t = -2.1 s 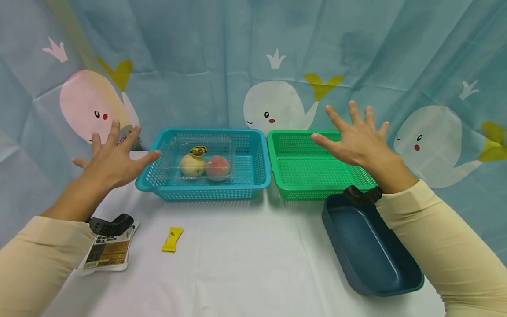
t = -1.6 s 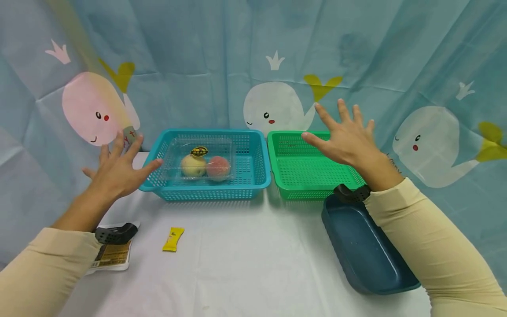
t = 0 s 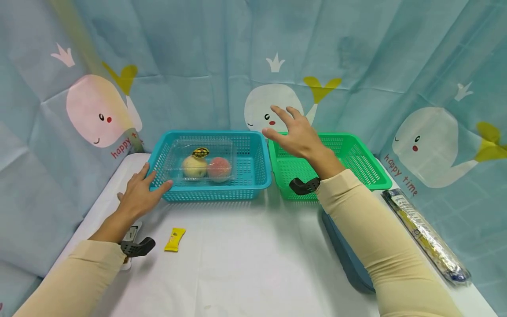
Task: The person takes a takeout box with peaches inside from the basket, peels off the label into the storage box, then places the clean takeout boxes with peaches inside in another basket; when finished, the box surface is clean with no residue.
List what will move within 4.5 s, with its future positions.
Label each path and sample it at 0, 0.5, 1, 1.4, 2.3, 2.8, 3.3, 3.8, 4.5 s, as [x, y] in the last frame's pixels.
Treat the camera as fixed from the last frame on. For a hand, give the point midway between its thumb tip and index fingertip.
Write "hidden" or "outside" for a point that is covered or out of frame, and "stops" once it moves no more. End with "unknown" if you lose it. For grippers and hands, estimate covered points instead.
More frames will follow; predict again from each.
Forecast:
clear plastic takeout box with peaches: [201, 162] [201, 162] [201, 162] [201, 162] [201, 162] [199, 161] [199, 160] [205, 153] [220, 154]
round black and yellow label: [200, 152] [200, 152] [200, 152] [200, 152] [200, 152] [199, 150] [201, 151] [207, 139] [224, 139]
right hand: [264, 118] [250, 119] [236, 130] [230, 139] [218, 151] [215, 153] [219, 149] [231, 140] [255, 142]

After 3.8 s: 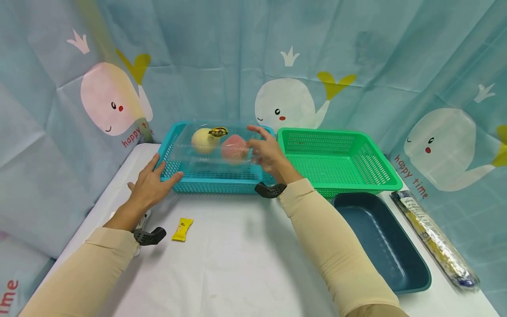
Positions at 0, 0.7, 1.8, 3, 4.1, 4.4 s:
clear plastic takeout box with peaches: [216, 146] [233, 148] [263, 214] [266, 235] stops
round black and yellow label: [219, 132] [236, 133] [268, 202] [268, 224] stops
left hand: [163, 167] [163, 167] [163, 168] [163, 158] [228, 218] [227, 217]
right hand: [241, 135] [267, 137] [305, 210] [299, 232] [300, 231] [307, 223]

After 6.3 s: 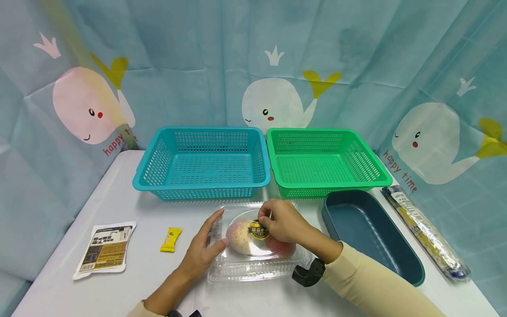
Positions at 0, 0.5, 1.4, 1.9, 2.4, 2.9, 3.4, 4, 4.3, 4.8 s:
round black and yellow label: [258, 230] [260, 223] [310, 209] [339, 212] [349, 219] [350, 230] [348, 232] [345, 228] stops
right hand: [255, 223] [259, 216] [306, 201] [336, 205] [346, 211] [347, 224] [345, 228] [342, 230] [340, 224] [340, 217]

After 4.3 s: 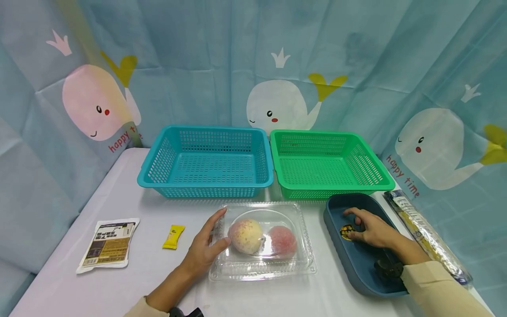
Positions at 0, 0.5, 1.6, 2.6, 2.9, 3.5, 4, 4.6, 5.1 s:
clear plastic takeout box with peaches: [261, 240] [260, 240] [261, 240] [261, 242] [260, 242] [257, 244] [256, 229] [272, 192] [306, 157]
left hand: [221, 224] [221, 225] [221, 225] [222, 226] [222, 228] [218, 229] [209, 214] [218, 174] [260, 137]
right hand: [342, 226] [342, 220] [378, 181] [383, 178] [381, 182] [377, 185] stops

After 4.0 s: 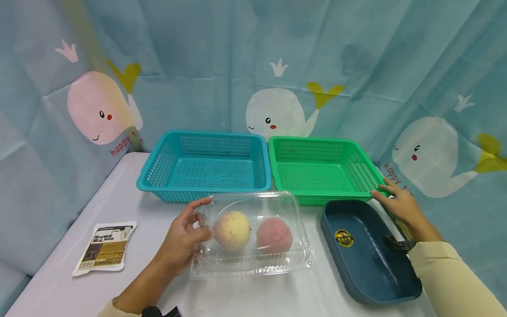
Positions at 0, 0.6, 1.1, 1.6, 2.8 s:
clear plastic takeout box with peaches: [252, 233] [268, 196] [302, 162] [319, 159] [324, 170]
left hand: [206, 217] [215, 177] [257, 142] [285, 138] [293, 154]

